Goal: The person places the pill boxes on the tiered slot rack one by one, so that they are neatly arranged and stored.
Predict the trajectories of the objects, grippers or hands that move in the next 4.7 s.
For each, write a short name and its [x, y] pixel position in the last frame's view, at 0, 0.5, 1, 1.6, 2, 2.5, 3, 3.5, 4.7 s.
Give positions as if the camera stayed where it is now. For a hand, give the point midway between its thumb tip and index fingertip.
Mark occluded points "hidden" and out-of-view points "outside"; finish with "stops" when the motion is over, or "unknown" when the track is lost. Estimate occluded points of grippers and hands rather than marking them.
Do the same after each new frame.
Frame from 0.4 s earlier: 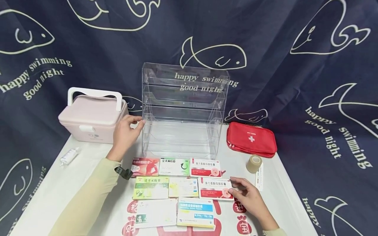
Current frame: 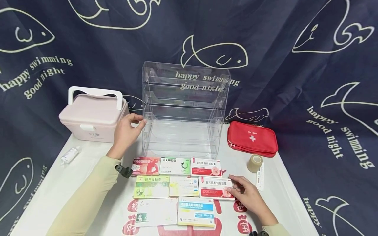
red and white pill box: [216, 188] [217, 189] [219, 185] [217, 184] [213, 164] [190, 104] [176, 65] [171, 60] [165, 71]
right hand: [231, 183] [233, 187] [233, 182] [233, 180] [231, 160] [209, 100] [193, 58] [187, 54] [179, 66]

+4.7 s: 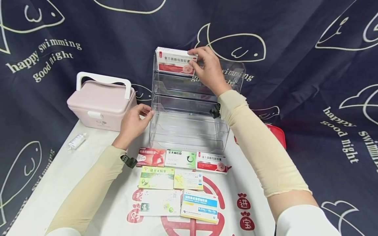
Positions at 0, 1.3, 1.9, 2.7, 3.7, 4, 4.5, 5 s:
red and white pill box: [212, 163] [212, 163] [212, 163] [216, 161] [215, 158] [216, 158] [219, 146] [226, 108]
right hand: [193, 57] [231, 158] [228, 163] [233, 160] [232, 160] [232, 159] [238, 145] [247, 105]

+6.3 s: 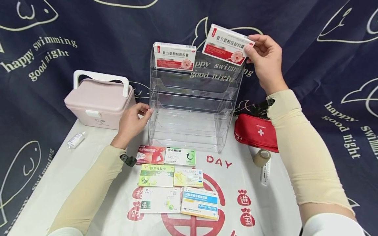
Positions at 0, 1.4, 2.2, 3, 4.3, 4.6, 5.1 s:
red and white pill box: [227, 45] [223, 57] [221, 61] stops
right hand: [251, 42] [243, 50] [240, 55] [242, 59] [217, 154] [210, 187] [210, 196]

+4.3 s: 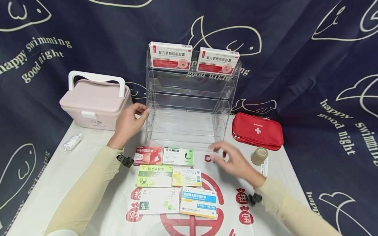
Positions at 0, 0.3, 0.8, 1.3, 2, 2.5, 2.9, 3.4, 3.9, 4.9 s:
blue and white pill box: [198, 203] [198, 203] [199, 202] [199, 202] [201, 194] [201, 191] [201, 191] [201, 189] [200, 180] [190, 85]
right hand: [214, 153] [208, 187] [209, 196] [211, 195] [215, 191] [216, 191] [217, 191] [217, 191] [217, 177] [209, 81]

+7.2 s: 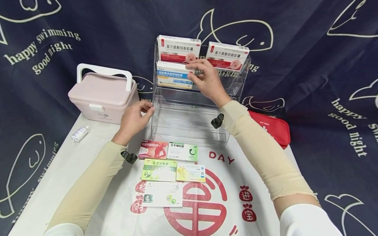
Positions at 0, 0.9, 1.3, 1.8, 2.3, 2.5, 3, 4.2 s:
small yellow and white pill box: [191, 172] [191, 172] [191, 172] [192, 171] [195, 172] [198, 168] [200, 167] [201, 162]
right hand: [190, 71] [214, 147] [211, 167] [205, 171] [207, 172] [210, 170] [213, 170] [215, 164]

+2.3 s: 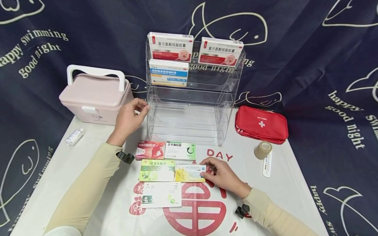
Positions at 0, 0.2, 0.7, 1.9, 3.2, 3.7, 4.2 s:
small yellow and white pill box: [191, 172] [194, 168] [195, 168] [197, 162] [218, 69] [219, 66] [216, 72]
right hand: [205, 170] [208, 168] [210, 169] [212, 162] [237, 65] [237, 63] [234, 68]

